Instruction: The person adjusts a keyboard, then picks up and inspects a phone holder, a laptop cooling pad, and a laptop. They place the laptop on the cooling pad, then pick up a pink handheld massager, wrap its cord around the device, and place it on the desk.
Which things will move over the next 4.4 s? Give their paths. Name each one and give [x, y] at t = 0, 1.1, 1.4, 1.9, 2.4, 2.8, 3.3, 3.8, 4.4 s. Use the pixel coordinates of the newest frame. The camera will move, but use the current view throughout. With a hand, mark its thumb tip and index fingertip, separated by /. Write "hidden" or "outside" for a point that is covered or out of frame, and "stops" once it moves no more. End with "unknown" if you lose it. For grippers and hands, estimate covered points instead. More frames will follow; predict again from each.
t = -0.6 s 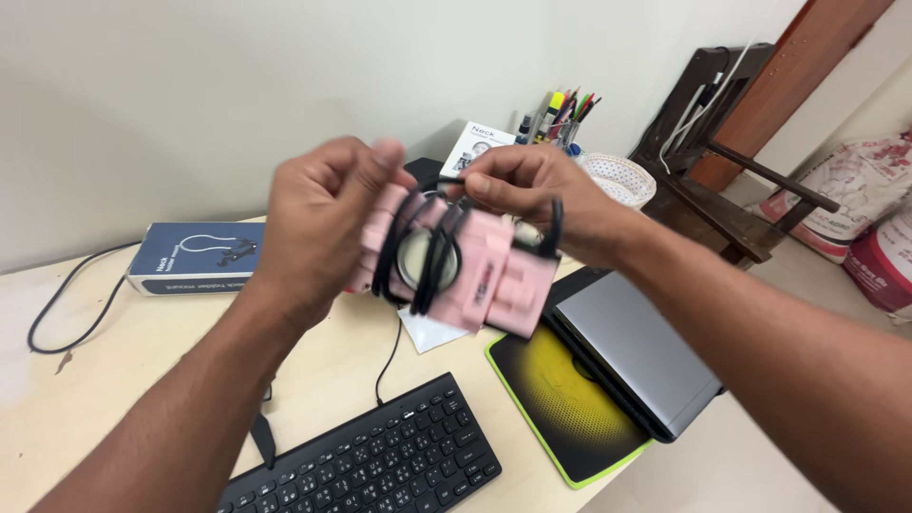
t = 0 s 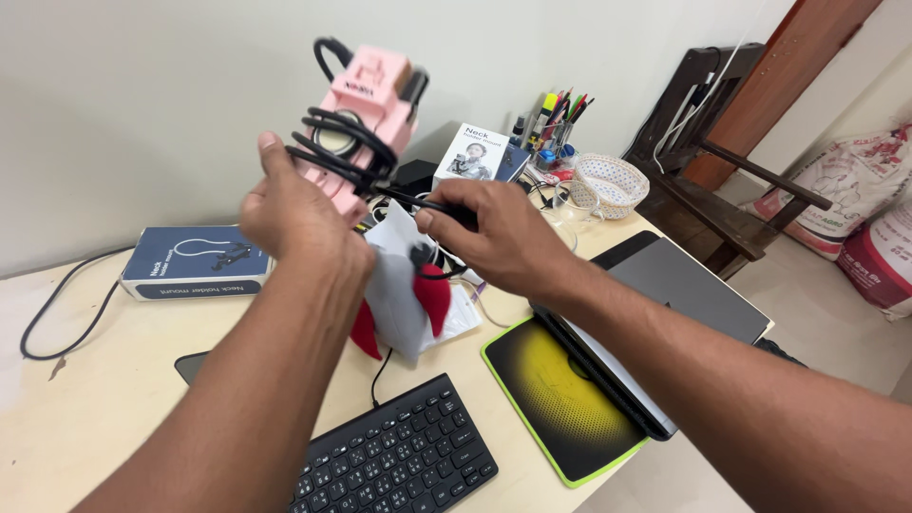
pink handheld massager with black cord: [353, 131] [425, 273] [441, 265] [396, 172] [366, 216] [387, 250] [426, 304] [431, 325] [433, 294]
left hand: [263, 133]/[301, 155] [426, 195]/[398, 216] [404, 154]/[391, 194] [309, 118]/[315, 163] [284, 178]/[297, 219] [321, 209]/[324, 256] [370, 253]/[368, 293] [384, 273]/[392, 290] [459, 310]/[421, 299]
right hand: [421, 221]/[438, 225] [457, 218]/[468, 204] [476, 181]/[470, 203] [467, 226]/[443, 246] [462, 275]/[421, 240] [443, 252]/[442, 249] [439, 283]/[475, 246] [452, 294]/[463, 298] [472, 285]/[497, 293]

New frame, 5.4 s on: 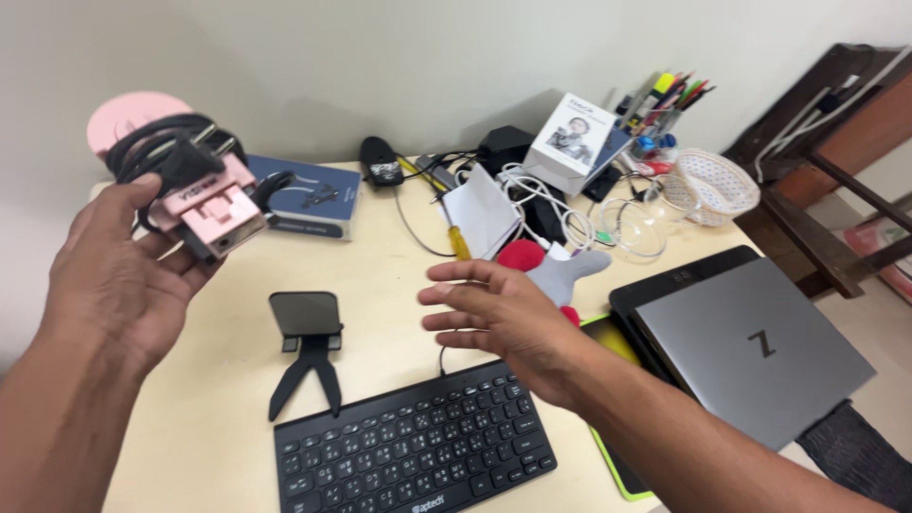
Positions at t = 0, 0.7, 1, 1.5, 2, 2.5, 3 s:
pink handheld massager with black cord: [178, 171] [216, 301] stops
left hand: [158, 188]/[145, 182] [196, 301]/[199, 298] [196, 296]/[193, 294] [157, 292]/[161, 306] [222, 258]/[194, 229] [439, 283]/[448, 323] [520, 306]/[478, 309]
right hand: [440, 284]/[430, 275] [442, 315]/[439, 312] [431, 323]/[431, 318] [441, 362]/[438, 341] [445, 340]/[440, 321] [569, 301]/[550, 299] [634, 320]/[609, 319]

